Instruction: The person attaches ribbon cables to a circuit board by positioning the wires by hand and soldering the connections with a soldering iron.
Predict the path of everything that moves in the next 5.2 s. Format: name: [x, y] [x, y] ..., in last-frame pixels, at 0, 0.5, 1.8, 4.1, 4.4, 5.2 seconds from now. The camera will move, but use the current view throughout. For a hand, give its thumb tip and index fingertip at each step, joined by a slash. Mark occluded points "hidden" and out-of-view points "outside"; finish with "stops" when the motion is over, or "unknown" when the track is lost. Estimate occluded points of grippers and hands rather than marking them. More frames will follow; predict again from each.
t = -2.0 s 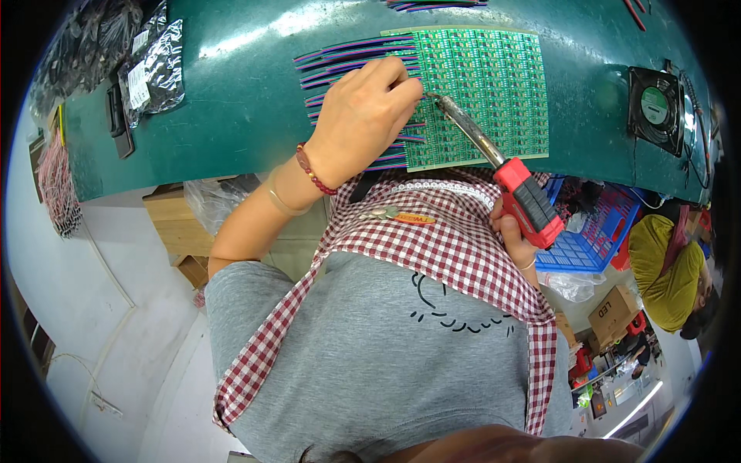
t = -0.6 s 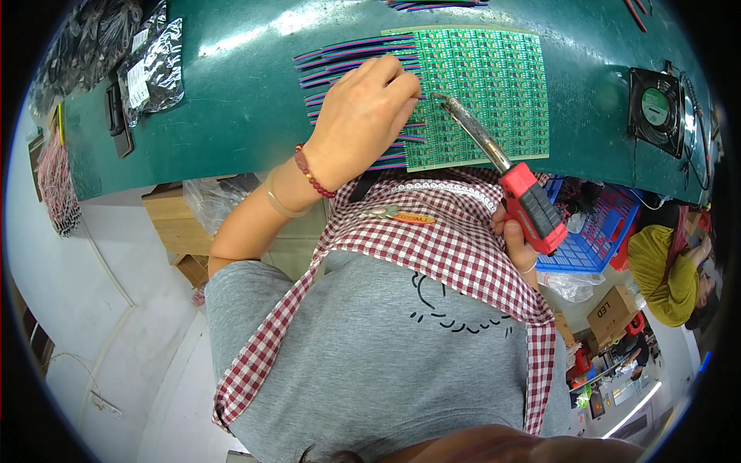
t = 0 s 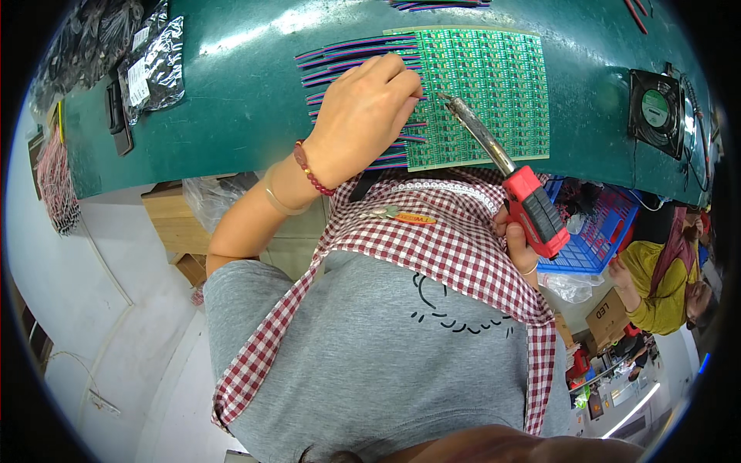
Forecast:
multicolored ribbon cable: [409, 125] [409, 125] [407, 108] hidden [397, 106] [397, 108]

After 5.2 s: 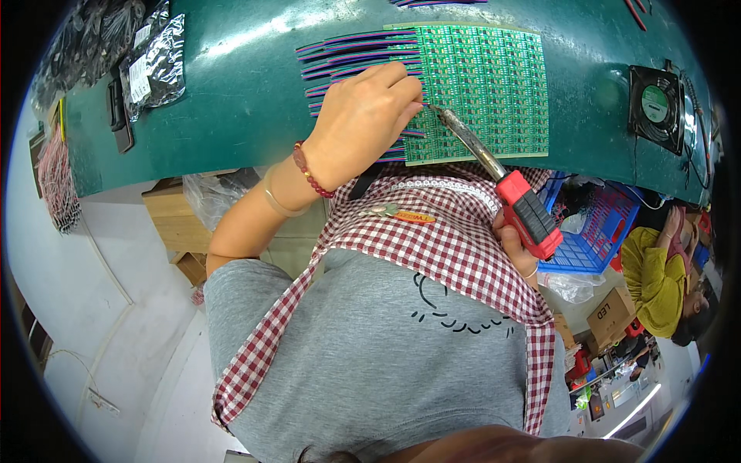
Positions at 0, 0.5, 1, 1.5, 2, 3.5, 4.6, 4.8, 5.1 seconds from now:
red soldering gun: [519, 201] [527, 202] [542, 202] [546, 204] [543, 202] [522, 202] [519, 207] [518, 207] [525, 211]
multicolored ribbon cable: [403, 133] [403, 133] [403, 133] [408, 131] [403, 108] [400, 107] stops
right hand: [495, 224]/[497, 211] [498, 228]/[500, 216] [520, 226]/[509, 215] [524, 229]/[512, 217] [524, 231]/[510, 220] [497, 230]/[494, 219] stops

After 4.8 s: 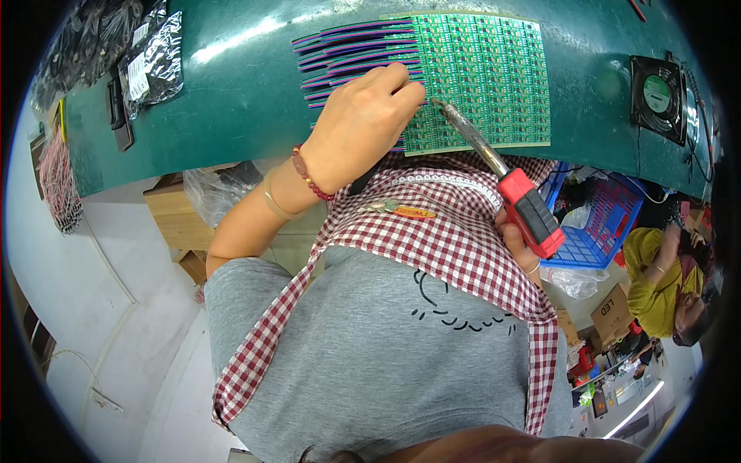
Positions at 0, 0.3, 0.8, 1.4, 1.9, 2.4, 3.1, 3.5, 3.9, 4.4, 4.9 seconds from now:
red soldering gun: [521, 199] [528, 203] [517, 200] [519, 203] [518, 203] [519, 201] [555, 201] [639, 226] [693, 248] [665, 231] [532, 188]
left hand: [413, 107]/[409, 102] [414, 107]/[409, 102] [413, 107]/[409, 102] [412, 105]/[410, 101] [413, 107]/[410, 102] [414, 106]/[410, 102] [412, 106]/[410, 102] [411, 106]/[409, 100] [398, 105]/[399, 102] [404, 104]/[402, 100] [411, 104]/[408, 100]
right hand: [497, 223]/[498, 213] [501, 226]/[499, 215] [496, 222]/[499, 210] [497, 224]/[499, 210] [497, 224]/[501, 214] [498, 226]/[500, 213] [522, 226]/[517, 208] [634, 253]/[622, 203] [684, 247]/[685, 222] [649, 239]/[643, 194] [512, 216]/[506, 212]

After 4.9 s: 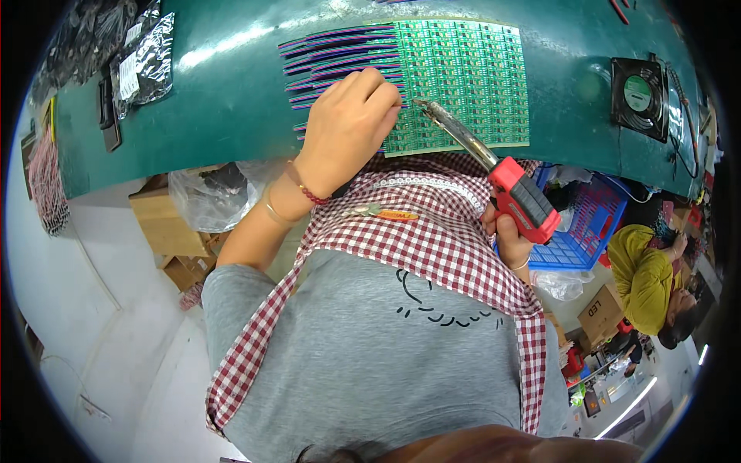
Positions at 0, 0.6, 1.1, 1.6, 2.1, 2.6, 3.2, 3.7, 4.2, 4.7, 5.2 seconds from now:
red soldering gun: [513, 189] [520, 189] [518, 188] [577, 182] [590, 191] [592, 193] [588, 192] [545, 191] [509, 189] [506, 200] [508, 203]
multicolored ribbon cable: [377, 106] [375, 110] [376, 110] [362, 108] [362, 108] [362, 108] hidden hidden hidden hidden hidden
small bunch of ribbon cables: hidden hidden hidden hidden outside outside [393, 51] [390, 62] stops
left hand: [392, 107]/[390, 103] [390, 109]/[390, 106] [392, 111]/[391, 105] [367, 37]/[361, 34] outside outside [402, 48]/[395, 43] [391, 109]/[391, 105] [393, 113]/[393, 108] stops
right hand: [493, 216]/[487, 212] [500, 219]/[494, 205] [500, 220]/[494, 202] [568, 204]/[547, 169] [580, 211]/[565, 175] [580, 213]/[567, 178] [577, 212]/[563, 178] [530, 221]/[522, 181] [492, 220]/[488, 196] [481, 225]/[481, 217] [481, 228]/[479, 219]

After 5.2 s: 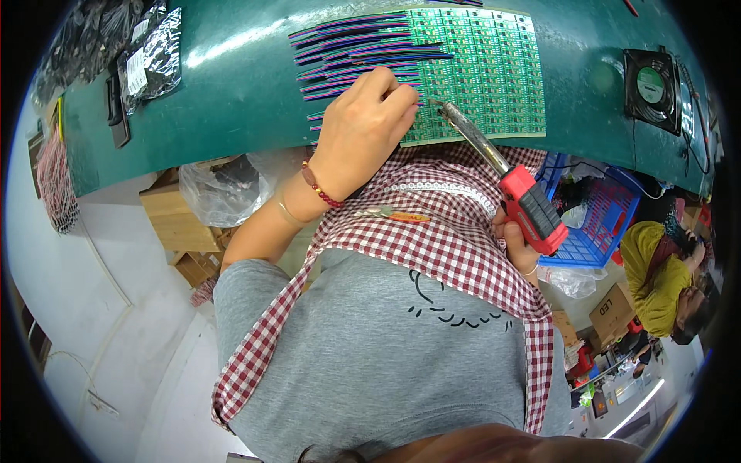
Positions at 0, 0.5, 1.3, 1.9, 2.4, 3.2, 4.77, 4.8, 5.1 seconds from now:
red soldering gun: [523, 197] [526, 200] [519, 201] [523, 199] [538, 200] [565, 199] [524, 197] stops
left hand: [409, 106]/[409, 101] [410, 107]/[409, 101] [411, 108]/[410, 103] [410, 108]/[408, 103] [409, 108]/[407, 103] [419, 59]/[417, 53] [410, 116]/[408, 111] stops
right hand: [496, 222]/[494, 213] [496, 226]/[497, 215] [495, 226]/[496, 216] [496, 225]/[497, 215] [511, 224]/[505, 214] [544, 221]/[531, 200] [501, 226]/[497, 214] stops

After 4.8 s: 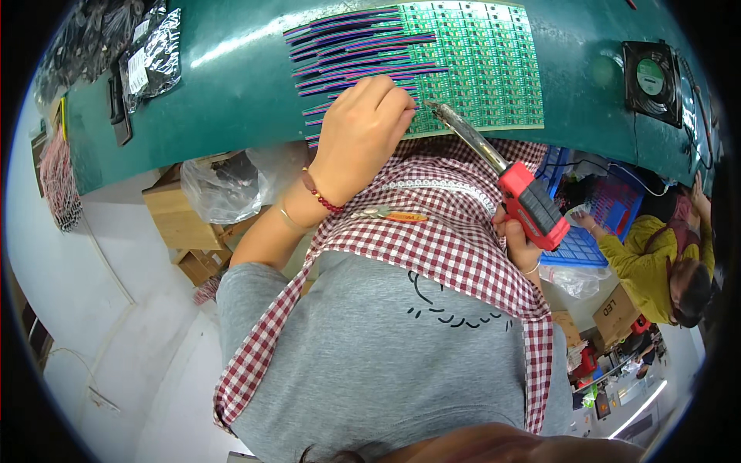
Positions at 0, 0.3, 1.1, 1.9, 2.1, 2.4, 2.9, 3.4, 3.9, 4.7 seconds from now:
red soldering gun: [523, 193] [525, 196] [518, 198] [521, 200] [521, 199] [523, 201] [518, 201] [517, 204] [519, 206] [561, 197]
right hand: [499, 223]/[497, 211] [498, 222]/[497, 212] [495, 223]/[496, 214] [498, 226]/[497, 217] [498, 225]/[498, 216] [499, 225]/[498, 218] [496, 227]/[495, 219] [495, 227]/[495, 219] [497, 228]/[497, 222] [541, 224]/[522, 202]

